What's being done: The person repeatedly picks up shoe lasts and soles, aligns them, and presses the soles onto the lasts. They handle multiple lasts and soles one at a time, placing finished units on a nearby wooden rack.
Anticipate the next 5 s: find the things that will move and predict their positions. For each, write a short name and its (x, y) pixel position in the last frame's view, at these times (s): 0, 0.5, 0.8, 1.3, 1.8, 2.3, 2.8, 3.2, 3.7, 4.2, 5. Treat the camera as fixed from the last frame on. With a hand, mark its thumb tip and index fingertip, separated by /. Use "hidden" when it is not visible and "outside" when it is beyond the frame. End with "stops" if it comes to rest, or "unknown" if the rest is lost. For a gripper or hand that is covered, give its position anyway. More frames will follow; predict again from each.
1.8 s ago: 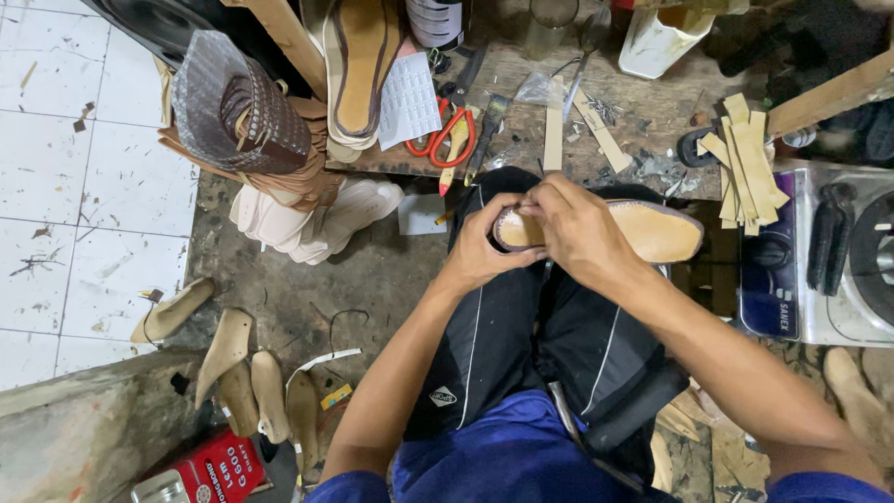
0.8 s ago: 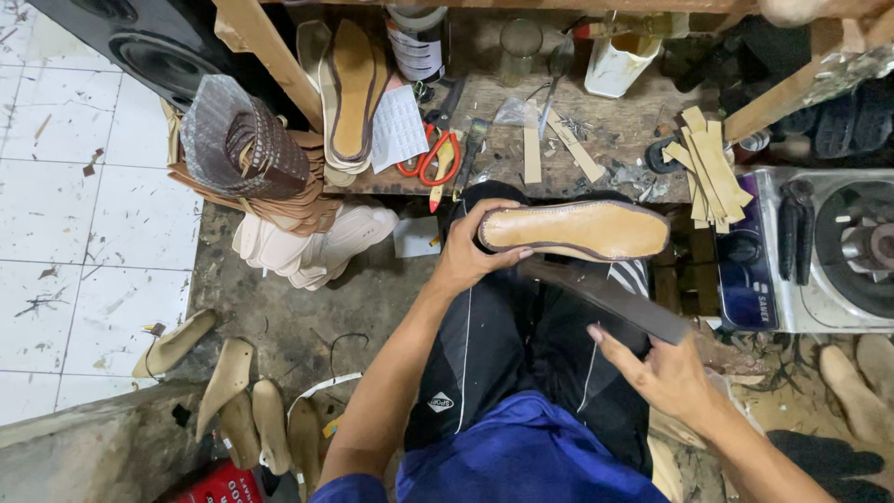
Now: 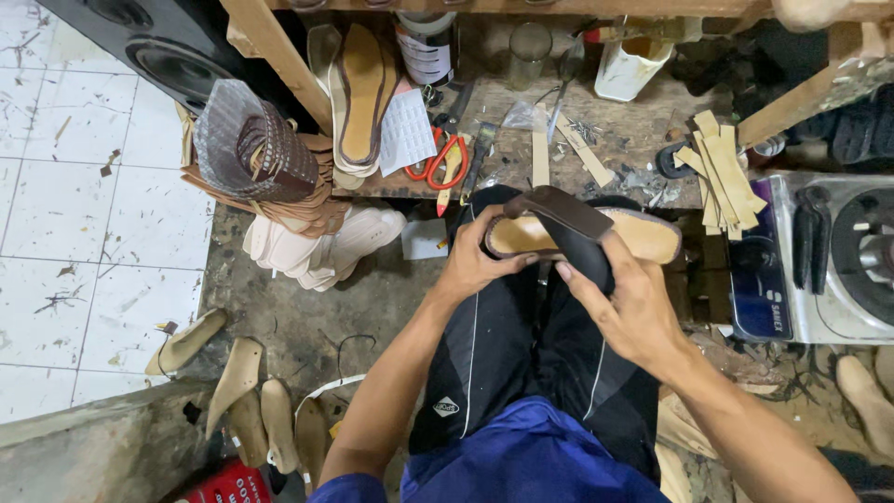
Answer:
wooden shoe last with attached sole: (587, 236) (587, 236) (588, 233) (663, 287) (592, 304) (632, 172) outside outside stops
black-handled cobbler's hammer: (573, 238) (572, 242) (595, 324) (644, 437) stops
brown sole with tan underside: (362, 94) (362, 94) (362, 94) (362, 94) (362, 94) (362, 94) (362, 94) (362, 94) (362, 94) (368, 78) (436, 176)
wooden shoe last: (810, 13) (810, 13) (810, 13) (810, 13) (810, 13) (810, 13) (810, 13) outside outside stops
left hand: (531, 259)/(516, 212) (529, 258)/(518, 213) (525, 256)/(518, 198) (655, 302)/(651, 200) (606, 304)/(615, 213) (528, 199)/(480, 133) (502, 261)/(488, 217) (498, 264)/(498, 223) (382, 151)/(374, 124) (364, 120)/(348, 84) (394, 209)/(386, 168)
right hand: (565, 269)/(578, 226) (558, 267)/(575, 230) (603, 352)/(613, 324) (612, 369)/(665, 322) (554, 379)/(614, 341) (606, 274)/(651, 214) outside outside (700, 233)/(677, 230) (633, 392)/(631, 377) (611, 412)/(609, 402)

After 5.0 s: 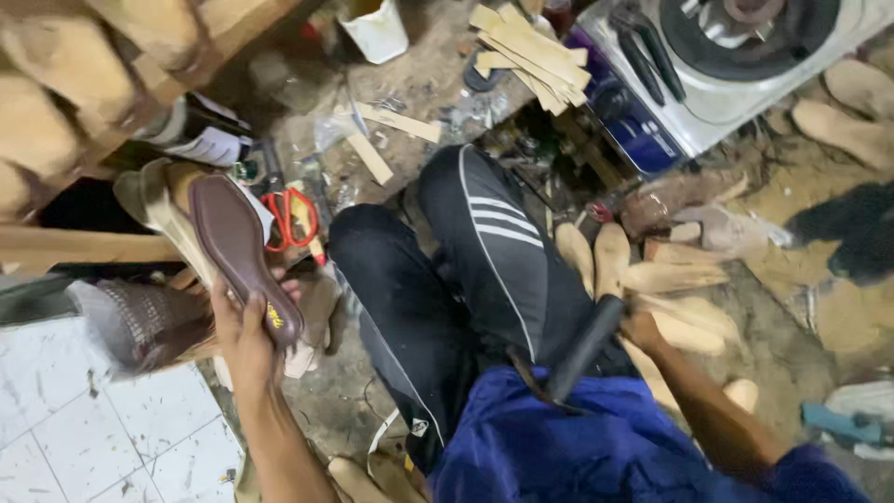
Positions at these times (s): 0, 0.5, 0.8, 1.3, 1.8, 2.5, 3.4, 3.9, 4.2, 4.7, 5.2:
brown sole with tan underside: (244, 258) (435, 287) (453, 285) (428, 294) (407, 278) (319, 303) (297, 253) (284, 223) (371, 216) (378, 209) (357, 216)
wooden shoe last: (610, 258) (610, 258) (619, 261) (680, 285) (537, 232) (405, 316) (351, 246) (347, 207) (391, 215) (400, 211) (383, 218)
left hand: (259, 296)/(230, 264) (405, 324)/(402, 270) (380, 297)/(412, 259) (359, 299)/(396, 260) (366, 263)/(405, 209) (407, 325)/(387, 234) (292, 215)/(344, 179) (381, 202)/(323, 156) (454, 188)/(472, 154) (324, 203)/(316, 164) (381, 249)/(345, 207)
right hand: (603, 307)/(598, 298) (624, 305)/(633, 296) (584, 304)/(620, 266) (706, 338)/(663, 306) (565, 304)/(571, 248) (479, 357)/(481, 290) (455, 303)/(440, 252) (487, 234)/(491, 168) (498, 198)/(474, 164) (480, 210)/(398, 213) (495, 215)/(406, 216)

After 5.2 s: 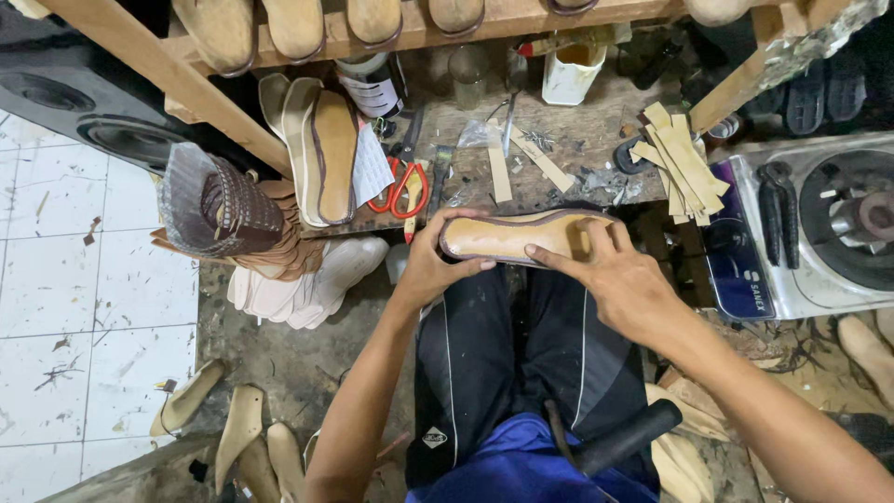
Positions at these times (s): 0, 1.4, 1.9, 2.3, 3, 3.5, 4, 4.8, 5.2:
black-handled cobbler's hammer: (624, 439) (624, 439) (624, 439) (624, 439) (624, 439) (565, 294) (522, 248) (572, 336) (662, 488)
brown sole with tan underside: (528, 236) (538, 241) (542, 241) (543, 240) (545, 236) (547, 234) (541, 236) (522, 241) (543, 237)
wooden shoe last: (528, 245) (535, 250) (537, 249) (539, 250) (542, 248) (545, 245) (540, 245) (525, 253) (549, 248)
left hand: (492, 267)/(478, 214) (497, 272)/(480, 224) (499, 272)/(481, 223) (499, 273)/(480, 223) (495, 268)/(478, 217) (495, 272)/(481, 222) (497, 270)/(476, 225) (484, 278)/(473, 224) (532, 266)/(584, 225)
right hand: (611, 290)/(530, 250) (476, 218)/(473, 215) (473, 222)/(478, 213) (477, 224)/(480, 214) (612, 389)/(579, 326) (560, 328)/(568, 291) (528, 269)/(541, 237) (544, 343)/(556, 323) (626, 402)/(648, 411)

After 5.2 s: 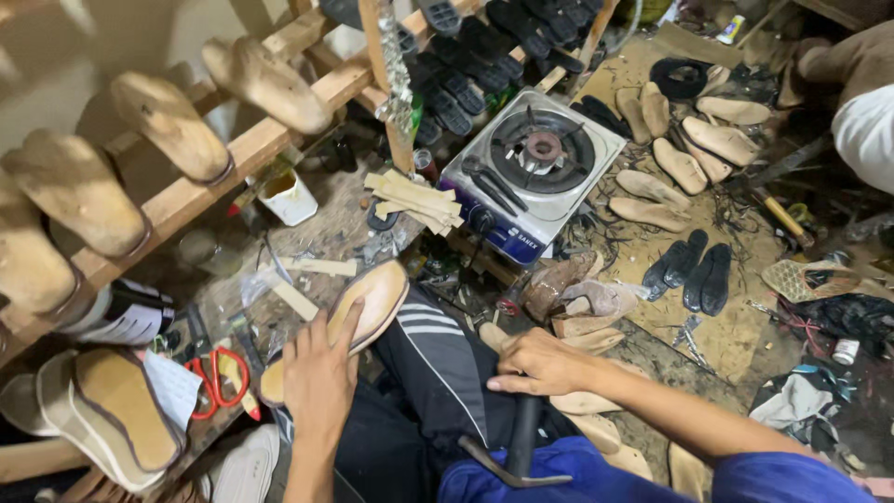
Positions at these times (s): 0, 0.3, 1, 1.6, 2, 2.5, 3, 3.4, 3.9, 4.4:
wooden shoe last with attached sole: (175, 126) (175, 126) (175, 126) (175, 126) (175, 126) (154, 120) (199, 99) (206, 105) stops
black-handled cobbler's hammer: (522, 433) (516, 408) stops
brown sole with tan underside: (349, 321) (303, 280) (285, 326) (125, 253) (171, 245) (180, 223) (190, 200) (196, 184) stops
wooden shoe last: (352, 328) (377, 342) (359, 320) (159, 319) (197, 315) (115, 166) (152, 126) (160, 137) stops
wooden shoe last: (268, 84) (268, 84) (268, 84) (268, 84) (285, 54) (292, 41) (292, 41) (292, 41) (321, 73) (473, 278)
left hand: (353, 351)/(355, 294) (403, 371)/(370, 319) (281, 378)/(263, 333) (217, 363)/(120, 345) (227, 367)/(161, 335) (133, 179)/(73, 172) (156, 79)/(175, 119) (171, 147)/(125, 127) (299, 370)/(269, 354) (303, 377)/(272, 360)
right hand: (494, 387)/(517, 378) (459, 435)/(447, 353) (405, 377)/(389, 320) (272, 237)/(236, 186) (295, 48)/(289, 13) (138, 94)/(141, 85) (191, 87)/(199, 89) (267, 98)/(258, 42) (335, 96)/(337, 62) (497, 313)/(494, 282)

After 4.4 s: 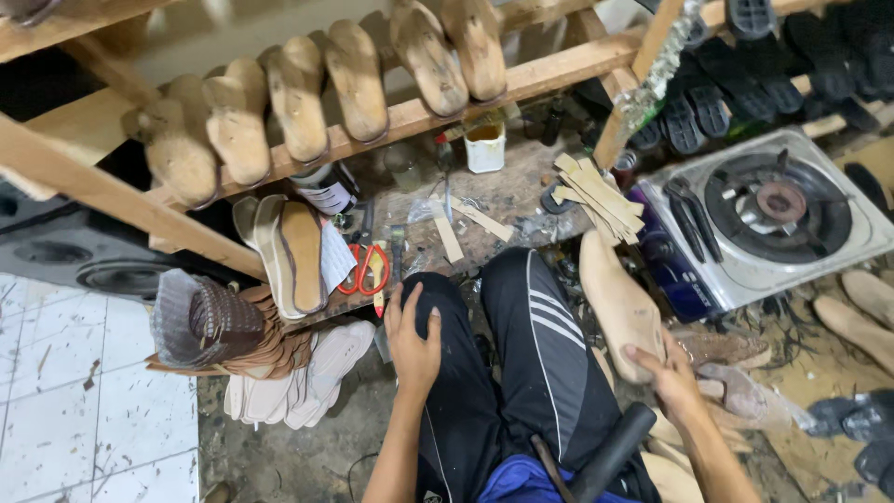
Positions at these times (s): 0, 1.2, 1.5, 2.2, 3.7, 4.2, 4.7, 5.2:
wooden shoe last: (620, 305) (635, 401) (630, 391) (630, 391) hidden hidden hidden hidden
wooden shoe last: hidden (702, 438) (698, 435) hidden (540, 307) (504, 324) (455, 356) (455, 366)
brown sole with tan underside: (303, 256) (303, 256) (303, 256) (303, 256) (281, 269) (376, 350) (398, 317) (401, 325)
left hand: (434, 310)/(418, 284) (414, 325)/(403, 298) (417, 324)/(407, 297) (410, 311)/(401, 293) (281, 272)/(260, 241) (318, 347)/(359, 295) (448, 363)/(432, 305) (450, 370)/(438, 306)
right hand: (629, 352)/(640, 320) (631, 425)/(650, 407) (679, 436)/(702, 407) (737, 454)/(745, 460) (571, 340)/(556, 286) (524, 368)/(527, 306) (491, 416)/(502, 356) (488, 425)/(496, 368)

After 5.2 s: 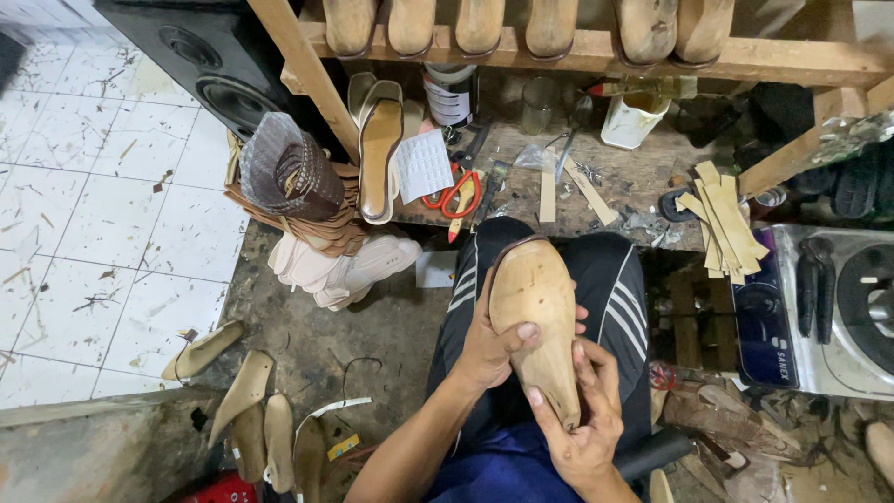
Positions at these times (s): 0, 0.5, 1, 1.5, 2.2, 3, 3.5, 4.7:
wooden shoe last: (538, 324) (512, 241) (515, 246) (519, 250) (538, 296) (565, 257) (578, 260) (573, 264)
brown sole with tan underside: (500, 261) hidden hidden hidden (503, 221) (563, 249) (579, 251) (574, 257)
left hand: (539, 326)/(539, 260) (474, 188)/(517, 184) (476, 191)/(523, 191) (494, 218)/(527, 203) (481, 246)/(545, 215) (590, 276)/(640, 257) (548, 207)/(561, 178) (524, 285)/(520, 239)
right hand: (534, 391)/(573, 344) (547, 352)/(562, 296) (551, 342)/(564, 301) (561, 348)/(543, 308) (568, 399)/(551, 332) (633, 311)/(640, 270) (599, 298)/(552, 255) (597, 175)/(601, 170)

